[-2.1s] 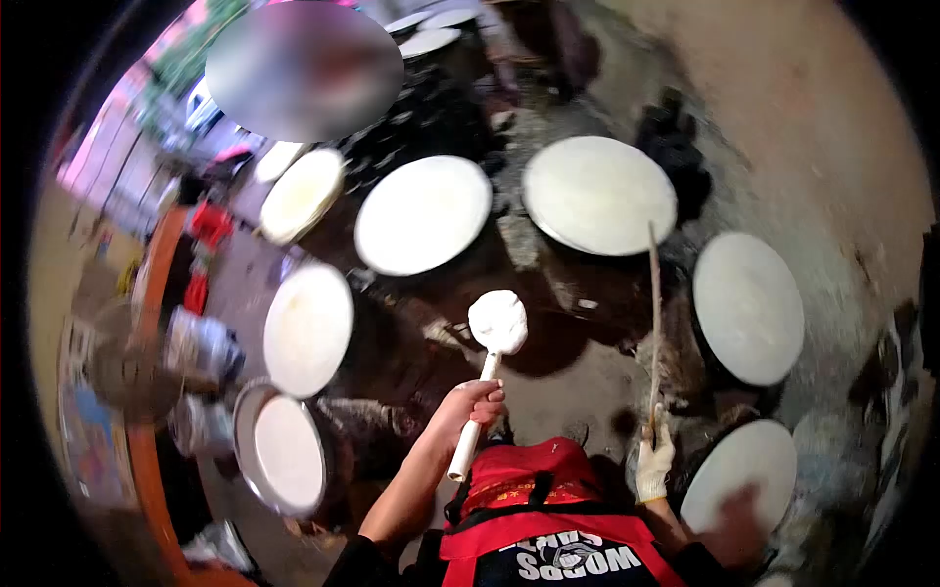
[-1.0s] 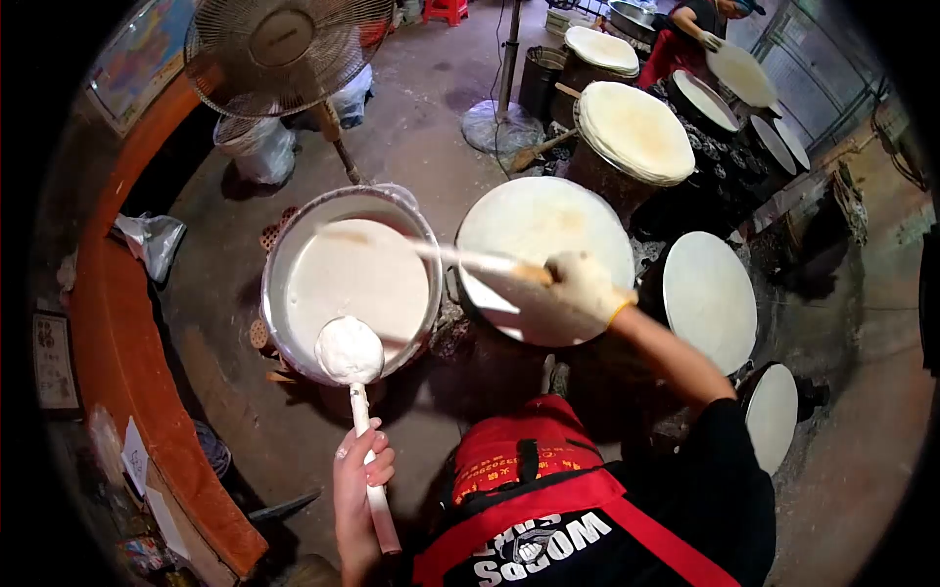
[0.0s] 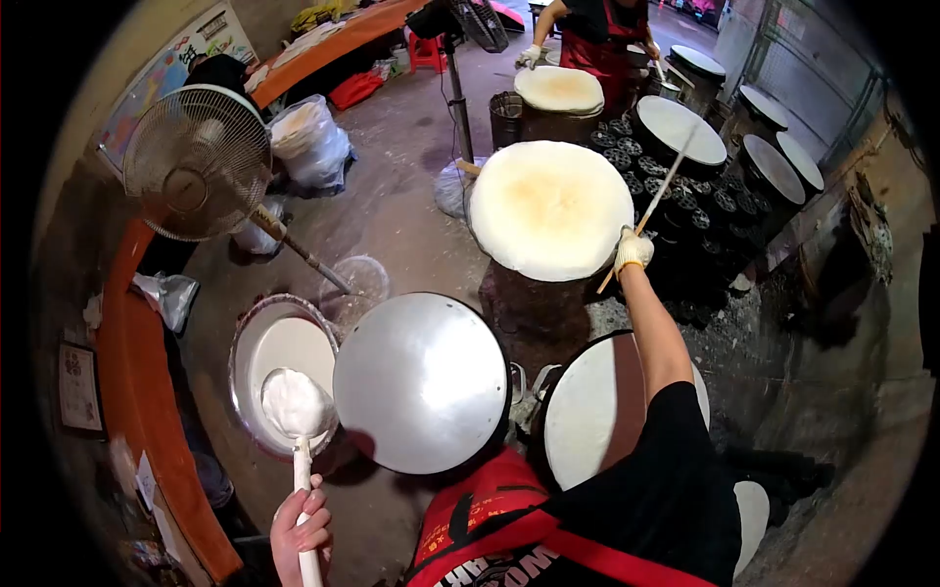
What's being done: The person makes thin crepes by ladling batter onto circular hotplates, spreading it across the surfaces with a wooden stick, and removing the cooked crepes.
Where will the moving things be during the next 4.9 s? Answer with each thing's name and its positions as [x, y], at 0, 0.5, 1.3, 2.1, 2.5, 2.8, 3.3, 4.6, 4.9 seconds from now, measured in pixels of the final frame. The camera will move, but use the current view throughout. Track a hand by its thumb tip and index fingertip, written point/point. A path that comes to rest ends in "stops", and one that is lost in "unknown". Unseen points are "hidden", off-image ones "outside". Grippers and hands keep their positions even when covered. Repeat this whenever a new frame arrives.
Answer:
metal ladle with white handle: [301, 458] [347, 449] [390, 357] [296, 443] [295, 470] [310, 485] [334, 520] [318, 502] [302, 505]
long flat wooden stick: [649, 208] [660, 200] [497, 408] [425, 406] [442, 414] [413, 424] [400, 431] [420, 472] [409, 458]
left hand: [292, 494]/[311, 483] [344, 484]/[361, 471] [369, 377]/[373, 369] [297, 457]/[300, 462] [308, 488]/[303, 495] [326, 500]/[324, 506] [353, 530]/[355, 533] [333, 517]/[340, 515] [314, 520]/[320, 515]
right hand: [625, 227]/[631, 236] [648, 216]/[648, 226] [484, 491]/[499, 472] [420, 427]/[432, 411] [438, 439]/[451, 424] [429, 451]/[433, 432] [443, 468]/[433, 447] [477, 530]/[469, 510] [402, 500]/[400, 483]

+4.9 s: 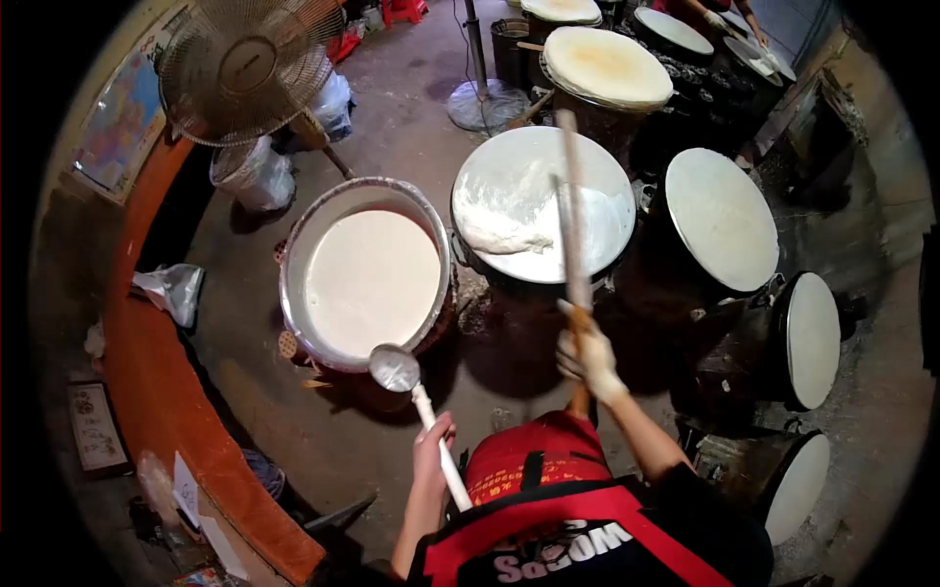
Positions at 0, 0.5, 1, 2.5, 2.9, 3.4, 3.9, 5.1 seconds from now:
metal ladle with white handle: [423, 406] [399, 464] [417, 444] [478, 399] [492, 383] [504, 375] [491, 364] [457, 389]
long flat wooden stick: [574, 261] [487, 276] [516, 265] [539, 280] [569, 217] [579, 235] [584, 229] [626, 266]
left hand: [446, 419]/[450, 414] [421, 479]/[428, 473] [437, 459]/[438, 449] [505, 414]/[502, 403] [520, 399]/[522, 392] [521, 393]/[521, 394] [509, 385]/[507, 389] [469, 399]/[465, 406]
right hand: [578, 319]/[562, 307] [481, 301]/[477, 300] [511, 285]/[508, 278] [595, 309]/[584, 292] [580, 238]/[575, 227] [599, 272]/[597, 258] [606, 268]/[604, 250] [629, 307]/[627, 302]

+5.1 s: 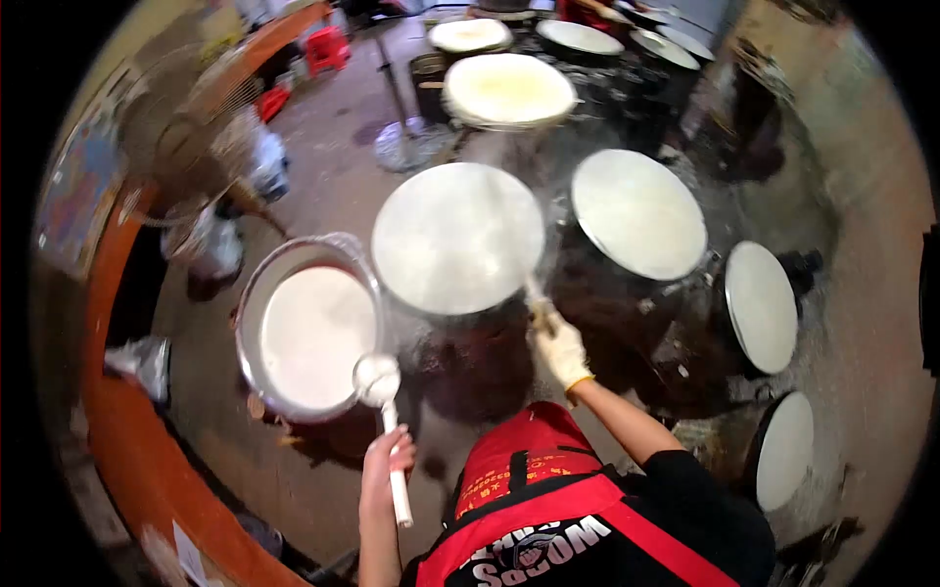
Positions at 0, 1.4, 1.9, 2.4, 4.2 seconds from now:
metal ladle with white handle: [389, 421] [524, 292] [483, 311] [459, 306] [812, 357]
long flat wooden stick: [532, 286] [615, 115] outside [608, 82] [811, 372]
thin round cooked crepe: [637, 213] [668, 149] [580, 46] [523, 96] [521, 81]
left hand: [401, 429]/[399, 435] [524, 312]/[536, 306] [495, 334]/[501, 325] [474, 324]/[481, 317] [812, 364]/[810, 366]
right hand: [540, 323]/[540, 319] [672, 119]/[672, 121] outside [588, 102]/[591, 110] [844, 534]/[843, 527]

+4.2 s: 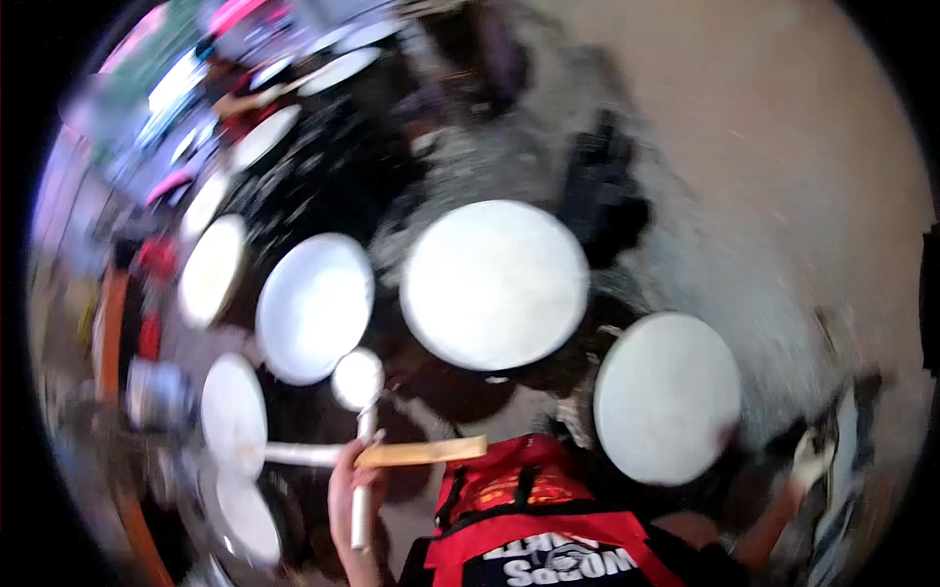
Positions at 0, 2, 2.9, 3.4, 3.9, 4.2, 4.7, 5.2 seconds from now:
metal ladle with white handle: [366, 429] [220, 435] [399, 455] [345, 503] [282, 569] [261, 558] [267, 530] [188, 552]
long flat wooden stick: [360, 453] [213, 453] [423, 484] [340, 523] [271, 583] [253, 521] [251, 530] [211, 531]
dark greasy rag: hidden [216, 316] [841, 414] [806, 439] hidden hidden hidden hidden
left hand: [351, 446]/[370, 440] [222, 443]/[227, 439] [396, 455]/[415, 455] [339, 506]/[356, 505] [278, 571]/[291, 569] [268, 562]/[260, 555] [270, 529]/[270, 530] [191, 556]/[190, 549]
right hand: [827, 435]/[822, 423] [227, 317]/[233, 318] [843, 424]/[844, 414] [790, 412]/[785, 404] [302, 579]/[280, 565] [268, 531]/[263, 522] [267, 531]/[256, 525] [240, 522]/[221, 519]

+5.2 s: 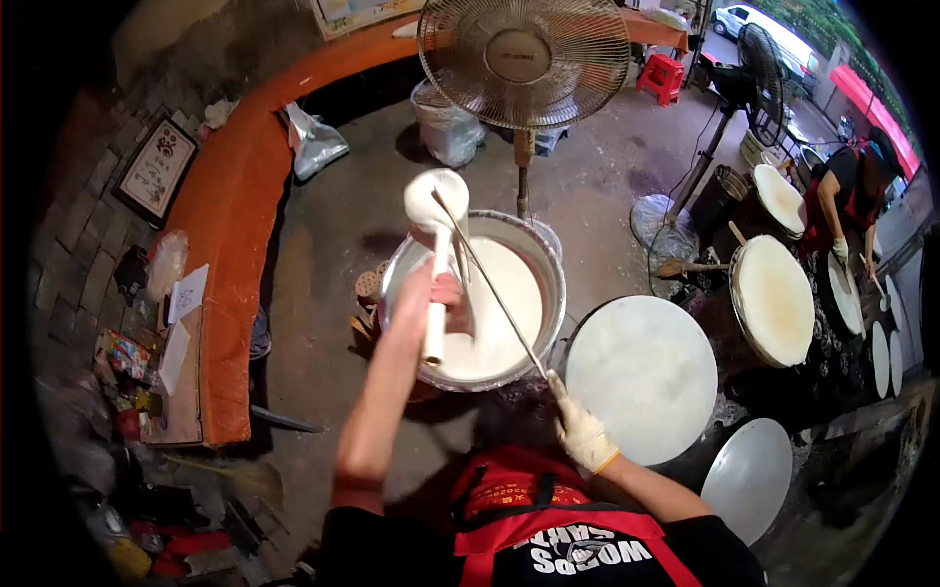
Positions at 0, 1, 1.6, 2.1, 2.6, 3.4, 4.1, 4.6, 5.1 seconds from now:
metal ladle with white handle: [441, 252] [670, 349] [848, 490] [837, 482] [803, 470] [725, 461] [680, 495] [677, 519] [693, 510]
long flat wooden stick: [507, 313] [729, 476] [845, 495] [779, 523] [781, 517] [783, 484] [769, 492] [773, 488] [761, 528]
left hand: [433, 258]/[452, 262] [656, 338]/[650, 357] [839, 487]/[848, 477] [827, 493]/[825, 485] [785, 494]/[781, 495] [708, 495]/[709, 490] [671, 529]/[673, 521] [669, 547]/[671, 537] [678, 540]/[680, 533]
right hand: [561, 418]/[557, 374] [681, 539]/[691, 528] [802, 541]/[815, 528] [753, 537]/[765, 534] [771, 519]/[775, 516] [770, 500]/[770, 491] [760, 528]/[761, 511] [768, 533]/[769, 515] [752, 551]/[753, 537]

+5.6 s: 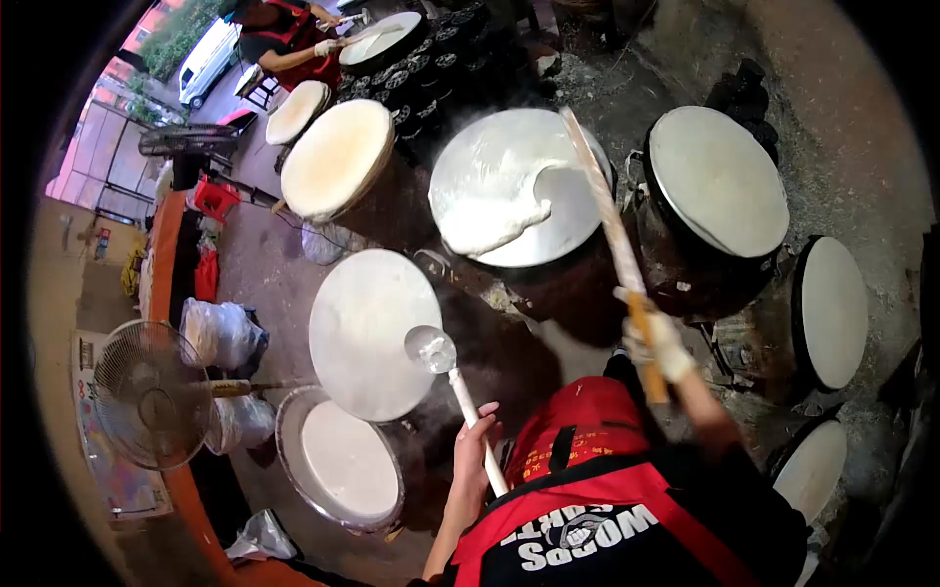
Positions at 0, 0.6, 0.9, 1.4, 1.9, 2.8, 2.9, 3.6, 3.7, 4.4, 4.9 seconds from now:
metal ladle with white handle: [461, 392] [423, 467] [428, 459] [471, 414] [513, 374] [523, 353] [519, 351] [498, 276] [489, 295] [477, 336] [628, 191]
long flat wooden stick: [617, 249] [523, 275] [467, 284] [544, 254] [575, 189] [602, 205] [591, 203] [556, 225] [624, 216] [569, 252] [645, 148]
left hand: [492, 420]/[494, 409] [452, 486]/[455, 475] [458, 481]/[460, 469] [501, 442]/[501, 429] [554, 402]/[554, 391] [539, 379]/[540, 379] [534, 375]/[537, 376] [507, 283]/[514, 287] [494, 319]/[503, 318] [496, 369]/[492, 365] [622, 215]/[637, 216]
right hand: [636, 307]/[620, 294] [523, 290]/[523, 276] [481, 303]/[479, 284] [558, 277]/[548, 268] [594, 215]/[585, 203] [607, 232]/[598, 214] [611, 234]/[603, 219] [607, 266]/[595, 259] [622, 244]/[615, 232] [625, 300]/[625, 279] [719, 194]/[720, 193]

